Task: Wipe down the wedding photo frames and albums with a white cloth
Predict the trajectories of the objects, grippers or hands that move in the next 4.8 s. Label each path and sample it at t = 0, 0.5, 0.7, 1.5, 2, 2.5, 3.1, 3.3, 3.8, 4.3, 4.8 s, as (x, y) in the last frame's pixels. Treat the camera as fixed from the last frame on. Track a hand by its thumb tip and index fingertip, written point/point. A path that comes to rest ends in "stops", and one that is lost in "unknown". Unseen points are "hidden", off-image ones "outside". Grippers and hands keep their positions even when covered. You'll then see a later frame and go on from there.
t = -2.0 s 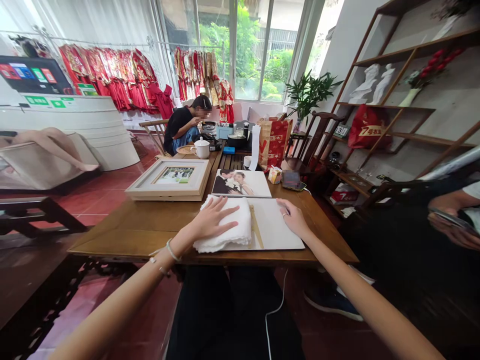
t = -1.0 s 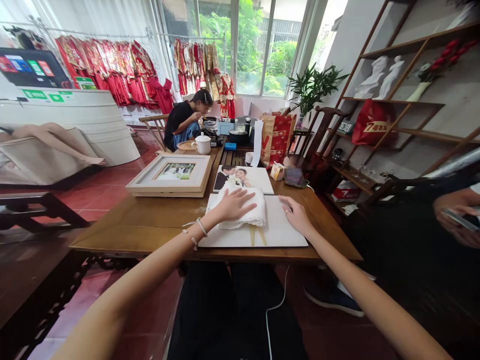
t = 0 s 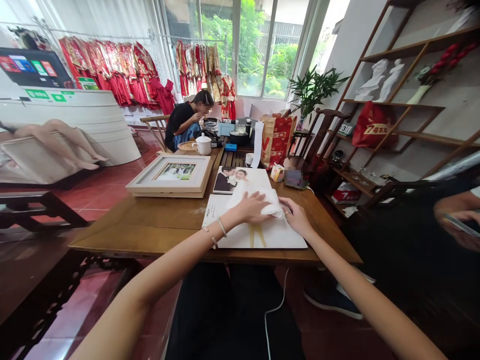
folded white cloth: (258, 198) (276, 226) (273, 210) (270, 222) (264, 213) (255, 205) (234, 197) (229, 198) (222, 233) (225, 200) (223, 241)
left hand: (275, 217)/(273, 207) (302, 257)/(297, 232) (296, 230)/(291, 211) (291, 248)/(286, 220) (280, 235)/(281, 217) (272, 224)/(274, 208) (242, 209)/(251, 199) (236, 209)/(244, 195) (230, 260)/(247, 230) (238, 212)/(241, 196) (231, 271)/(247, 237)
right hand: (283, 209)/(277, 199) (291, 196)/(282, 197) (298, 193)/(284, 195) (291, 198)/(286, 197) (283, 209)/(279, 197) stops

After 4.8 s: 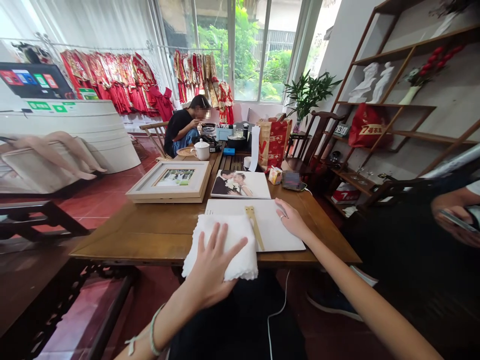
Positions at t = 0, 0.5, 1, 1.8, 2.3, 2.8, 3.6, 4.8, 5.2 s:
folded white cloth: (222, 245) (228, 206) (258, 206) (263, 209) (271, 248) (259, 208) (259, 216) (221, 237) (222, 213)
left hand: (230, 275)/(245, 240) (241, 216)/(241, 203) (274, 223)/(274, 206) (282, 227)/(279, 209) (296, 286)/(292, 245) (275, 225)/(275, 206) (275, 235)/(277, 214) (231, 265)/(247, 234) (233, 230)/(242, 210)

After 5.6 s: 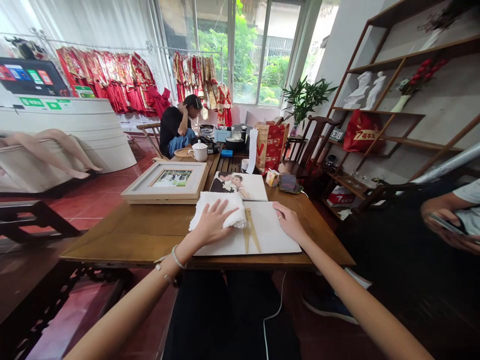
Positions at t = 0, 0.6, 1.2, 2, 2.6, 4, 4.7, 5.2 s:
folded white cloth: (219, 211) (218, 225) (236, 204) (264, 226) (263, 212) (259, 211) (254, 217) (251, 231)
left hand: (230, 226)/(238, 209) (229, 244)/(238, 220) (256, 210)/(252, 206) (283, 253)/(281, 226) (282, 231)/(279, 210) (276, 230)/(273, 210) (273, 237)/(274, 218) (264, 257)/(274, 233)

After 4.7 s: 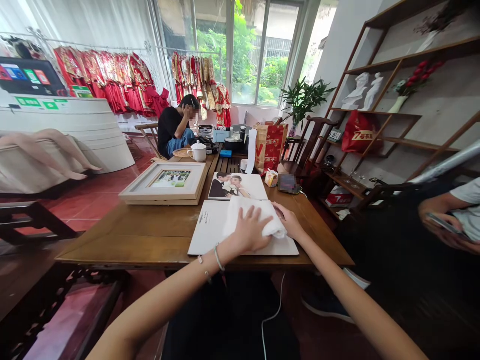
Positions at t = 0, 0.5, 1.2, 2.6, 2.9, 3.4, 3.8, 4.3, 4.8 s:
folded white cloth: (253, 218) (250, 232) (246, 209) (223, 220) (218, 248) (214, 209) (212, 241) (221, 216) (244, 209)
left hand: (271, 238)/(273, 218) (263, 259)/(273, 234) (260, 220)/(261, 207) (240, 238)/(242, 215) (233, 274)/(241, 239) (225, 221)/(230, 205) (221, 271)/(236, 239) (234, 239)/(236, 210) (262, 219)/(260, 210)

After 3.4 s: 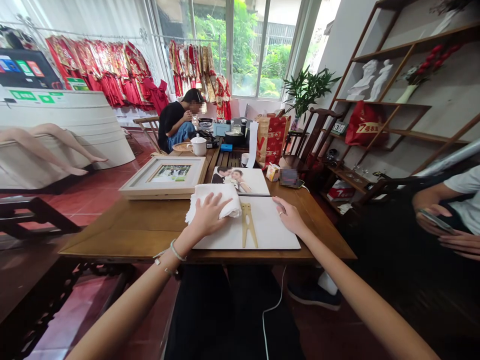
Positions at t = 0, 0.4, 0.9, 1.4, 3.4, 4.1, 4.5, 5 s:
folded white cloth: (215, 203) (213, 235) (222, 211) (245, 203) (262, 206) (259, 231) (257, 208) (257, 230)
left hand: (226, 215)/(231, 199) (223, 265)/(238, 234) (235, 234)/(237, 205) (263, 214)/(262, 205) (282, 225)/(280, 204) (274, 263)/(284, 237) (272, 228)/(275, 207) (271, 261)/(280, 236)
right hand: (278, 208)/(271, 198) (278, 208)/(270, 198) (278, 208)/(270, 198) (277, 207)/(270, 198) (283, 198)/(279, 192) (280, 200)/(278, 194) (278, 204)/(276, 194) (276, 208)/(275, 194)

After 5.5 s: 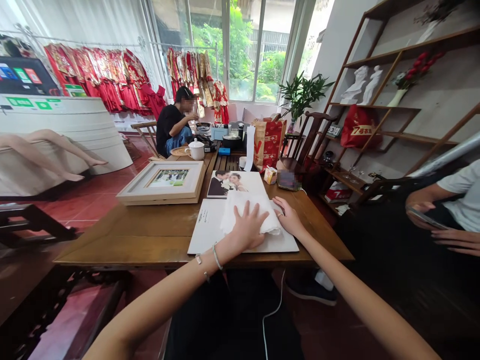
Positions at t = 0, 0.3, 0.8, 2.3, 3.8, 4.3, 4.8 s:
folded white cloth: (250, 213) (251, 243) (246, 209) (231, 204) (219, 231) (223, 216) (261, 224)
left hand: (264, 236)/(269, 214) (267, 278)/(276, 241) (259, 226)/(262, 207) (241, 218)/(245, 202) (228, 255)/(240, 225) (238, 233)/(243, 212) (277, 252)/(283, 228)

